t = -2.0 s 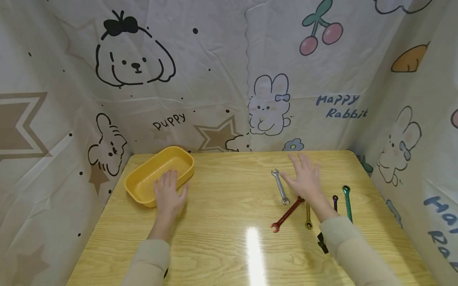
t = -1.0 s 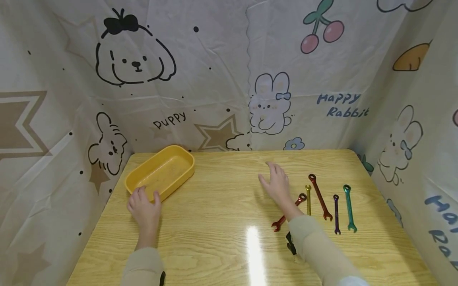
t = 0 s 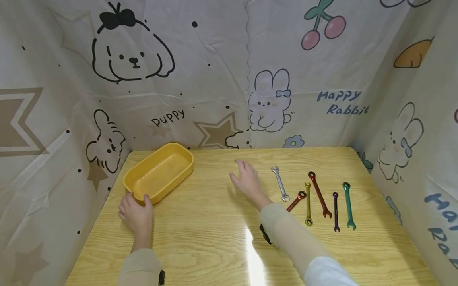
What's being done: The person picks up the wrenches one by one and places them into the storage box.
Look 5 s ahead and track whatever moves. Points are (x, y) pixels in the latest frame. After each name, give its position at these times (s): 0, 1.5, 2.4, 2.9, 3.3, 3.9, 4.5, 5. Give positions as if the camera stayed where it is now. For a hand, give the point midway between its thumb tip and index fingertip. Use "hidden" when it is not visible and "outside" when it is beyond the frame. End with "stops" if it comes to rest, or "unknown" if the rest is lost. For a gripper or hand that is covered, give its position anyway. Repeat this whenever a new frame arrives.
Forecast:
yellow plastic storage box: (159, 172) (159, 172) (159, 172) (161, 179) (163, 181) (167, 183) (170, 184) (172, 185)
left hand: (142, 193) (141, 195) (141, 199) stops
right hand: (232, 166) (203, 169) (194, 175) (194, 176) (195, 176) (200, 178) (203, 177) (205, 173)

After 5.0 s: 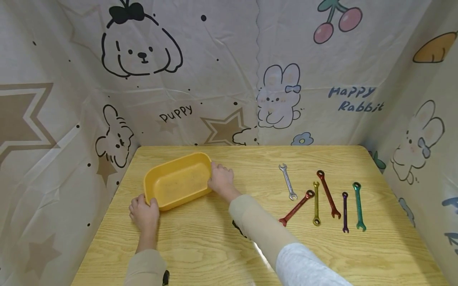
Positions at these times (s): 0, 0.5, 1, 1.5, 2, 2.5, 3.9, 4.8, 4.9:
yellow plastic storage box: (179, 181) (183, 183) (187, 183) (190, 183) (195, 184) (202, 185) (216, 188) (223, 191) (224, 192)
left hand: (150, 195) (153, 193) (156, 192) (160, 192) (164, 191) (171, 191) (184, 193) (191, 196) (191, 196)
right hand: (212, 170) (215, 173) (217, 174) (222, 176) (227, 178) (234, 182) (248, 188) (256, 192) (256, 193)

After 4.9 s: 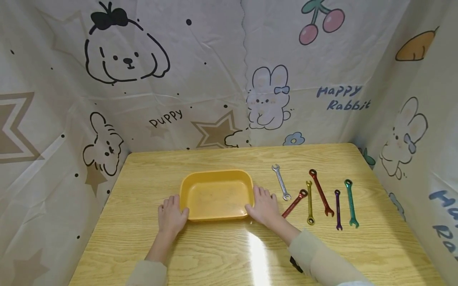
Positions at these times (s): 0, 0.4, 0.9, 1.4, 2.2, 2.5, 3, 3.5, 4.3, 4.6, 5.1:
right hand: (250, 195) (252, 197) (252, 197) (252, 197) (253, 198) (252, 199) (253, 193) (263, 196) (277, 209) (279, 211) (280, 215)

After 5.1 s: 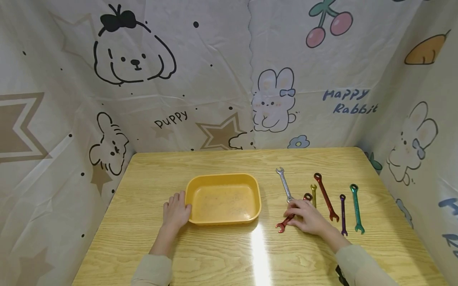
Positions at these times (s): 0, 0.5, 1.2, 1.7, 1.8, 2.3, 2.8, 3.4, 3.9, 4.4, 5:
red combination wrench: (294, 212) (294, 212) (294, 212) (293, 212) (293, 212) (292, 211) (291, 210) (289, 208) (289, 204) (282, 196) (270, 190)
right hand: (284, 218) (285, 219) (285, 219) (283, 218) (283, 218) (281, 215) (278, 212) (276, 208) (275, 203) (268, 197) (256, 191)

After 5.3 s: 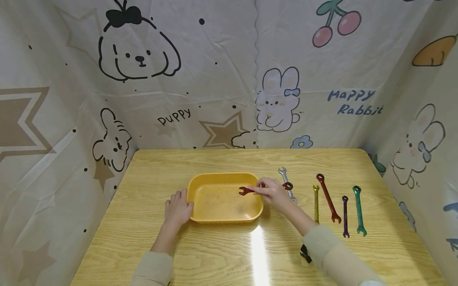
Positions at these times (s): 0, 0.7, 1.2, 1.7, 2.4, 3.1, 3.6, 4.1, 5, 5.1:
red combination wrench: (266, 189) (248, 191) (239, 191) (231, 195) (227, 200) (227, 203) stops
right hand: (251, 190) (233, 195) (226, 196) (219, 199) (214, 205) (214, 210) stops

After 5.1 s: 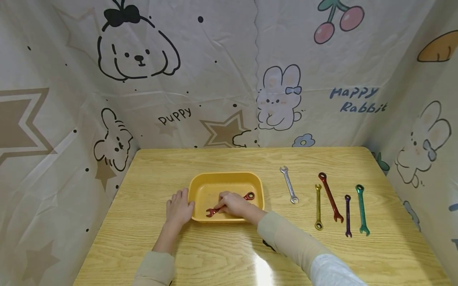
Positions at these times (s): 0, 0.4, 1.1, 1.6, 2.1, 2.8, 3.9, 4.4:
right hand: (216, 208) (216, 209) (220, 201) (230, 186) (245, 174) (267, 169) (283, 173) (284, 175)

